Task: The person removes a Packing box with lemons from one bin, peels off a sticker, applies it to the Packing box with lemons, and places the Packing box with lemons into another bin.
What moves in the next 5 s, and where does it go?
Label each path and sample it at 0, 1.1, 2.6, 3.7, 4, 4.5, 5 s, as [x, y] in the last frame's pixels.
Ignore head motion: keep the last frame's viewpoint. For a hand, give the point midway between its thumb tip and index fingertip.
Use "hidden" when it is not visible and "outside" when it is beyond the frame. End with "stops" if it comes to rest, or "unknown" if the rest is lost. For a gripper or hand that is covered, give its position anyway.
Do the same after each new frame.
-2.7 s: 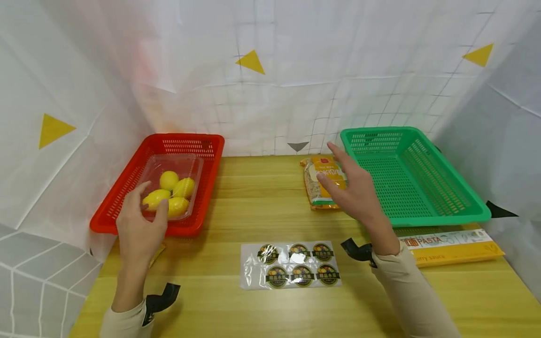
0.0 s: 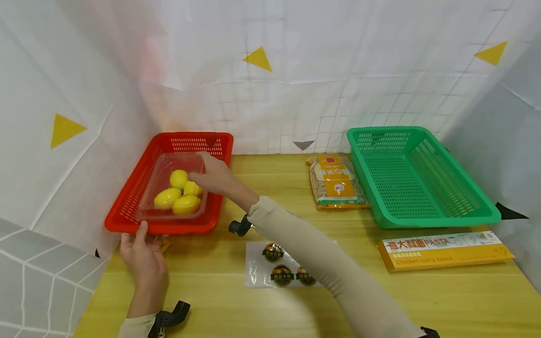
clear plastic box of lemons: [176, 187] [175, 186] [169, 180] stops
right hand: [195, 166] [201, 180] [204, 172] [200, 169] [200, 172] [196, 179] [202, 175]

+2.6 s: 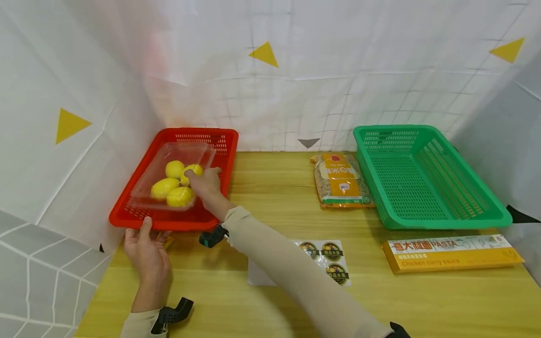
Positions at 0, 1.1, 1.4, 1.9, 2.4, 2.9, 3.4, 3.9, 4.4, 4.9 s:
clear plastic box of lemons: [173, 177] [170, 171] [171, 173] [170, 173] [173, 172] [176, 173] [181, 173] [189, 176] [195, 178] [205, 179]
right hand: [209, 169] [204, 166] [204, 169] [200, 176] [206, 172] [211, 174] [217, 173] [224, 173] [231, 175] [242, 174]

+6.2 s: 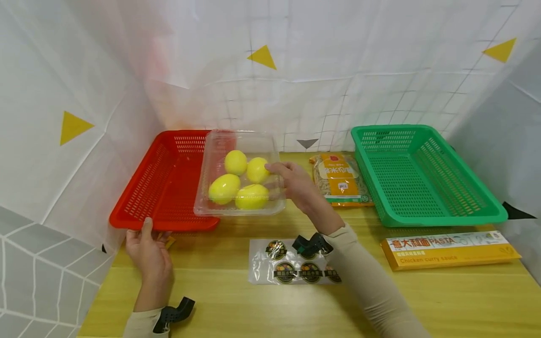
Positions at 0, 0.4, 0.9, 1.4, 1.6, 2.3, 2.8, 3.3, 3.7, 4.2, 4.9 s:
clear plastic box of lemons: [241, 175] [252, 174] [262, 177] [270, 182] [273, 184] [284, 193] [285, 197] stops
right hand: [274, 166] [284, 166] [293, 169] [301, 171] [303, 173] [313, 178] [312, 183] [312, 185] [311, 185] [316, 184] [320, 201]

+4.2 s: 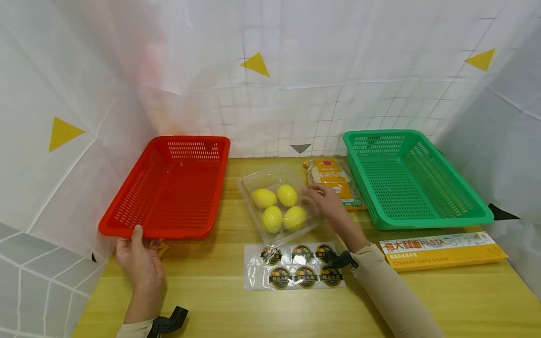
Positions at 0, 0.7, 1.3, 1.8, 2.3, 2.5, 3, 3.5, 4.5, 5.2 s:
left hand: [140, 222] [139, 222] [144, 230] [218, 251] [247, 235] [247, 227] [241, 212] [240, 219] [245, 229] [248, 231]
right hand: [310, 188] [314, 205] [322, 199] [319, 195] [321, 194] [325, 197] [327, 200] [327, 194] [323, 186] [336, 195]

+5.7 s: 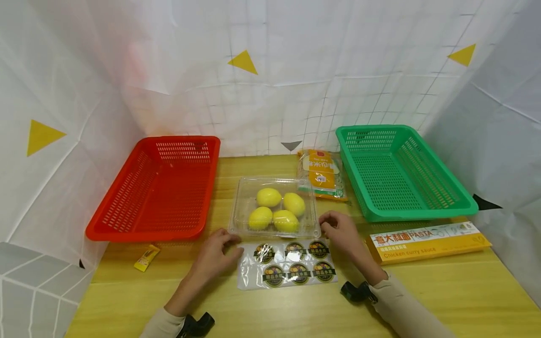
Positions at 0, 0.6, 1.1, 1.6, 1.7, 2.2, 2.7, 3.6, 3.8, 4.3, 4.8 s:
round black and gold sticker: [264, 253] [264, 253] [265, 255] [265, 257] [265, 257] [270, 255] [271, 245] [275, 208] [275, 203] [275, 196] [275, 198]
left hand: [246, 247] [260, 256] [263, 256] [265, 257] [265, 257] [268, 254] [269, 245] [272, 208] [272, 202] stops
right hand: [326, 224] [307, 252] [289, 252] [285, 254] [285, 255] [283, 258] [286, 245] [289, 209] [289, 203] [289, 196] [289, 195]

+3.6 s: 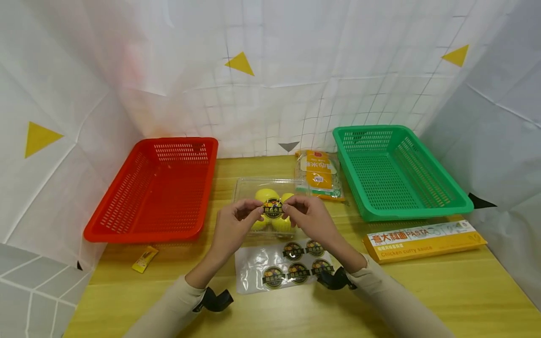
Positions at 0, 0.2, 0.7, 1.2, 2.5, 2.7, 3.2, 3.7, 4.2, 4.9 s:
round black and gold sticker: [273, 207] [273, 203] [273, 196] stops
left hand: [270, 208] [269, 202] [270, 197] [271, 199] [270, 201] [273, 203] [272, 203] [271, 206] [271, 205] [251, 196]
right hand: [287, 209] [287, 203] [286, 196] [287, 195] [285, 198] [284, 198] [283, 202] [285, 204] [281, 202] [300, 192]

